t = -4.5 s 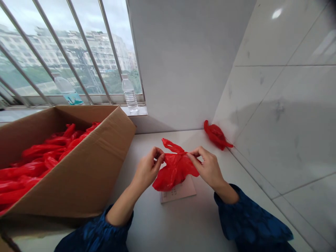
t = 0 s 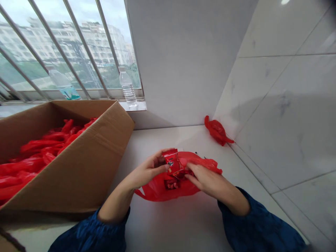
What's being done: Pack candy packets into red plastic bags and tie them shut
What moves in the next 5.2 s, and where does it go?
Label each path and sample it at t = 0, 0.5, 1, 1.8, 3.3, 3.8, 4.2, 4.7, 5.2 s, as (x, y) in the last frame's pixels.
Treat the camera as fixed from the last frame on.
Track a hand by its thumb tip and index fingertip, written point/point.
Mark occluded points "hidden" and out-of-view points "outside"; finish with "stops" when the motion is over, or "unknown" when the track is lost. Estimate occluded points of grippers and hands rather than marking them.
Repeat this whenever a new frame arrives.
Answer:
red plastic bag: (173, 183) (173, 183) (173, 183) (173, 183) (175, 182) (177, 176) (177, 182) (179, 178) (176, 186)
red candy packet with black character: (173, 162) (177, 164) (177, 164) (176, 167) (166, 169) (164, 170) (164, 171) (164, 171) hidden
left hand: (172, 166)/(177, 151) (173, 166)/(174, 151) (172, 168)/(169, 175) (171, 162)/(162, 176) (165, 174)/(156, 183) (162, 175)/(161, 168) (161, 183)/(161, 187) (174, 186)/(176, 185) (170, 169)/(169, 170)
right hand: (186, 175)/(185, 172) (180, 163)/(182, 162) (184, 156)/(188, 164) (184, 156)/(192, 168) unknown

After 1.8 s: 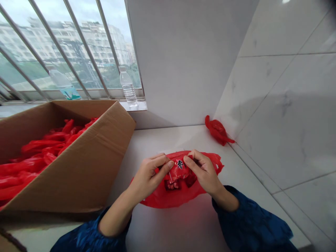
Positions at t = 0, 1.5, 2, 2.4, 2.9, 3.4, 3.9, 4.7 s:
red plastic bag: (176, 188) (176, 182) (178, 176) (178, 182) (180, 178) (177, 186) stops
red candy packet with black character: (177, 167) (167, 169) (165, 170) (165, 171) (165, 171) hidden hidden hidden
red and gold candy packet: hidden (177, 173) (177, 173) (177, 173) (182, 171) (177, 169) (177, 165) (177, 163)
left hand: (172, 162)/(163, 176) (166, 174)/(157, 183) (163, 174)/(162, 168) (162, 183)/(162, 187) (175, 186)/(177, 185) (171, 169)/(170, 170) (159, 170)/(171, 170) (171, 167)/(172, 154)

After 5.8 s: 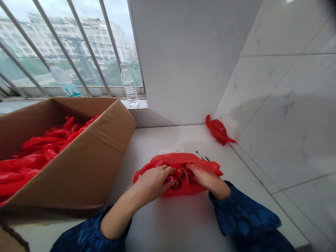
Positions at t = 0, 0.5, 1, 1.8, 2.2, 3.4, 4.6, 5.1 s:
red plastic bag: (177, 174) (177, 174) (177, 175) (180, 181) stops
dark red candy packet with white ends: (185, 176) (185, 176) (180, 176) (177, 163) (179, 160) (181, 165) (183, 166) (186, 174)
right hand: (192, 174)/(185, 173) (188, 175)/(184, 175) (182, 174)/(183, 177) (180, 166)/(180, 161) (185, 162)/(185, 158) (183, 179)/(177, 155) (180, 169)/(180, 161) (184, 176)/(182, 173)

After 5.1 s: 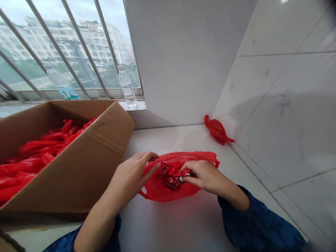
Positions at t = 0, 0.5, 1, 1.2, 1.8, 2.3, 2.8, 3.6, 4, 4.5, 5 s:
red plastic bag: (176, 178) (173, 177) (177, 173) (177, 173) (197, 195) (193, 183) (176, 182) (167, 169) (167, 171) (171, 190) (167, 175)
dark red candy packet with white ends: (185, 175) (180, 168) (180, 168) (180, 168) hidden hidden hidden hidden hidden hidden hidden
left hand: (159, 165)/(156, 163) (143, 179)/(141, 164) (147, 174)/(149, 154) (142, 164)/(144, 143) (170, 142)/(174, 126) (181, 159)/(179, 143) (167, 152)/(176, 148) (151, 141)/(149, 137) (159, 146)/(162, 143) (181, 179)/(182, 162) (168, 164)/(170, 166)
right hand: (183, 177)/(181, 174) (205, 158)/(202, 149) (215, 162)/(220, 162) (218, 150)/(220, 152) (173, 156)/(179, 129) (183, 139)/(175, 141) (177, 156)/(177, 156) (197, 168)/(209, 172) (184, 161)/(182, 152) (177, 163)/(176, 162) (175, 170)/(169, 169)

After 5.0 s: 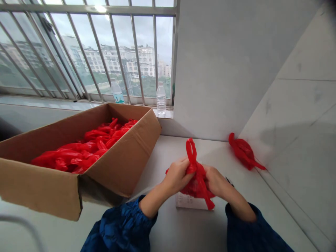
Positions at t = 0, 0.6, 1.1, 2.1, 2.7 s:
red plastic bag: (195, 179) (193, 181) (191, 180) (189, 182) (189, 186)
left hand: (192, 170)/(194, 173) (191, 170)/(192, 167) (184, 173)/(189, 164) (187, 170)/(189, 162) (187, 173)/(190, 165)
right hand: (196, 179)/(190, 176) (202, 171)/(197, 174) (203, 176)/(195, 172) (193, 175)/(191, 164) (192, 178)/(190, 165)

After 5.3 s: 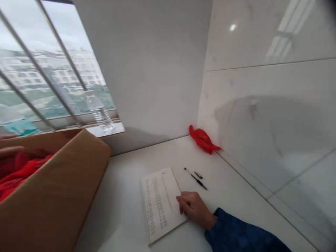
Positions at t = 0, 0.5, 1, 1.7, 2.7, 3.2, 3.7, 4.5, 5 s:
red plastic bag: (203, 141) (203, 139) (168, 160) (154, 199) (154, 215) (149, 207) (151, 221) (158, 217) (160, 205)
right hand: (178, 197)/(182, 216) (196, 151)/(197, 148) (182, 153)/(180, 155) (164, 196)/(165, 192) (165, 210)/(166, 207) (187, 177)/(188, 176) (166, 198)/(166, 196) (174, 215)/(163, 193) (174, 206)/(168, 195)

